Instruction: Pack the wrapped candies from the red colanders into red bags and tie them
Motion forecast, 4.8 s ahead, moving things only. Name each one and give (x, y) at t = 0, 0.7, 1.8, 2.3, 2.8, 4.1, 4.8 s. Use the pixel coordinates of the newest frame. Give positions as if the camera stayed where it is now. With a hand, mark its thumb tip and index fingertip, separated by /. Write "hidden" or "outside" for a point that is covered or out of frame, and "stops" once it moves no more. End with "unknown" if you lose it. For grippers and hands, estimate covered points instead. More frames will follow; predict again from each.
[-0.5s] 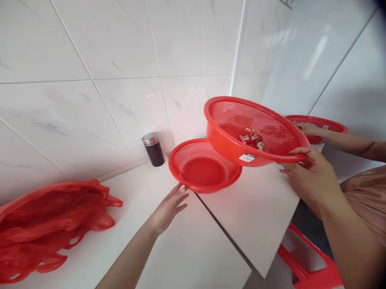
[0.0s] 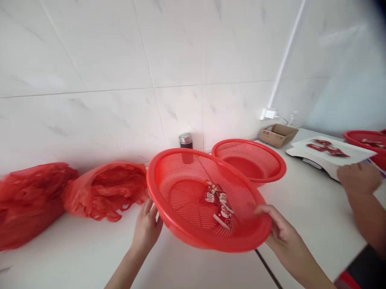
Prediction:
red plastic colander: (206, 201) (203, 190) stops
red plastic bag: hidden hidden (143, 236) (149, 256) hidden (180, 259) (187, 269)
left hand: (157, 206)/(159, 202) (107, 200)/(76, 186) (134, 244)/(128, 217) (132, 243)/(133, 234) unknown
right hand: (253, 224)/(253, 215) (145, 241)/(134, 229) (146, 210)/(154, 196) (157, 213)/(161, 196) (199, 210)/(196, 192) unknown

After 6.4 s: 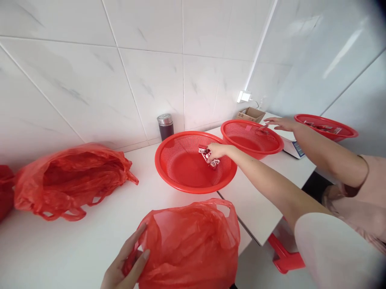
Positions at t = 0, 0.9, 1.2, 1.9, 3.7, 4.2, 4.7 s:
red plastic bag: (190, 245) (182, 251) (183, 252) (180, 251) (172, 267) outside (101, 259)
handful of red wrapped candies: (209, 156) (182, 229) (181, 247) (181, 234) (174, 254) hidden hidden
left hand: (146, 245)/(144, 225) (140, 258)/(141, 227) (141, 262)/(142, 228) (136, 266)/(137, 233) outside/(124, 271) outside outside
right hand: (208, 165)/(207, 157) (183, 245)/(176, 218) (198, 253)/(189, 242) (189, 227)/(185, 212) (224, 230)/(215, 230) (228, 177)/(217, 172) (183, 154)/(181, 156)

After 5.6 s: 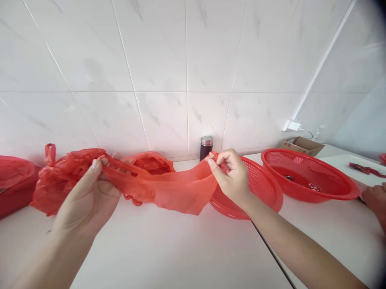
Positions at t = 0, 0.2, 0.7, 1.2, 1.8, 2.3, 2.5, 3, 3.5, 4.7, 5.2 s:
red plastic bag: (172, 189) (157, 200) (160, 194) (159, 203) (164, 208) (158, 212) (170, 220) (157, 241) (156, 240) (156, 242) (163, 247)
left hand: (100, 160)/(103, 160) (107, 160)/(111, 160) (118, 163)/(113, 152) (156, 161)/(160, 149) (165, 163)/(173, 175) (157, 194)/(168, 192) (155, 192)/(171, 182) (131, 226)/(126, 243) (139, 200)/(141, 213) (146, 199)/(147, 203) (161, 225)/(164, 214)
right hand: (211, 163)/(218, 168) (202, 159)/(203, 161) (203, 159)/(207, 159) (177, 144)/(183, 142) (168, 171)/(174, 170) (167, 172)/(160, 177) (170, 180)/(163, 183) (184, 205)/(190, 214) (170, 215)/(178, 213) (183, 246)/(185, 245) (175, 228)/(178, 222)

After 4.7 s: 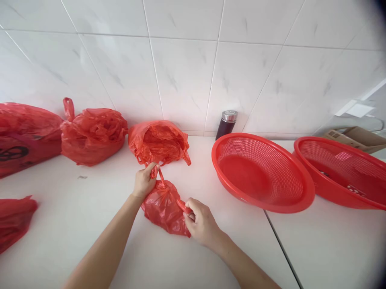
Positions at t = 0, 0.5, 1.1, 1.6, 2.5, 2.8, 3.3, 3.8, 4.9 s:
red plastic bag: (165, 207) (171, 213) (176, 207) (179, 203) (180, 196) (182, 193) (177, 199) (174, 210) (188, 209)
left hand: (157, 167)/(158, 171) (171, 194)/(174, 184) (168, 199)/(170, 190) (177, 197)/(176, 186) (172, 195)/(177, 188) (172, 198)/(179, 190) (173, 202)/(177, 196) (161, 193)/(166, 190) (169, 195)/(172, 199)
right hand: (190, 216)/(192, 216) (184, 199)/(188, 194) (194, 196)/(196, 194) (196, 190)/(201, 176) (187, 166)/(182, 170) (193, 160)/(188, 165) (194, 157)/(191, 162) (183, 180)/(182, 177) (193, 170)/(194, 170)

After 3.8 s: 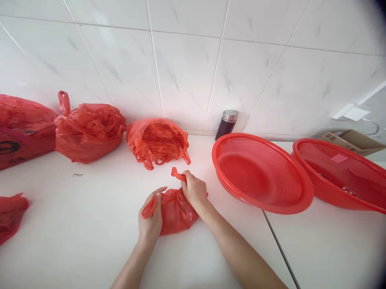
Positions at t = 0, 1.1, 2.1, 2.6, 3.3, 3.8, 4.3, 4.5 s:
red plastic bag: (176, 210) (183, 209) (187, 203) outside (34, 213) stops
red plastic bag: hidden hidden hidden hidden hidden hidden (176, 155) (182, 167)
left hand: (160, 192)/(165, 188) (168, 194)/(171, 198) (178, 187)/(176, 197) (48, 196)/(44, 197) (142, 166)/(147, 160) (161, 141)/(159, 145) (168, 155)/(168, 160) (161, 163)/(163, 167)
right hand: (183, 179)/(182, 176) (193, 169)/(193, 169) (203, 165)/(195, 163) (178, 191)/(176, 190) (187, 188)/(184, 188) (205, 199)/(201, 191) (185, 162)/(185, 154) (215, 160)/(211, 163)

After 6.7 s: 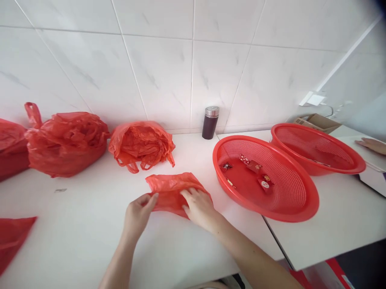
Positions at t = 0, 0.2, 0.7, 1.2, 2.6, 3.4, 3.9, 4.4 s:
red plastic bag: (176, 193) (172, 197) (166, 200) (169, 210) (184, 200) (188, 199) (187, 199) (178, 197)
dark and red-gold wrapped candies: (229, 174) (229, 174) (229, 174) (229, 174) (193, 198) (195, 198) (195, 198) hidden
red polka-dot wrapped candy: (245, 160) (245, 160) (245, 160) (245, 160) (245, 160) (245, 160) (237, 156) (183, 193)
left hand: (157, 196)/(149, 210) (146, 200)/(128, 210) (131, 212)/(137, 198) (141, 202)/(144, 190) (173, 198)/(158, 184) (170, 196)/(161, 182) (168, 197)/(159, 182) (167, 203)/(157, 191)
right hand: (186, 204)/(180, 195) (187, 208)/(185, 191) (197, 207)/(190, 181) (196, 219)/(192, 189) (194, 203)/(188, 183) unknown

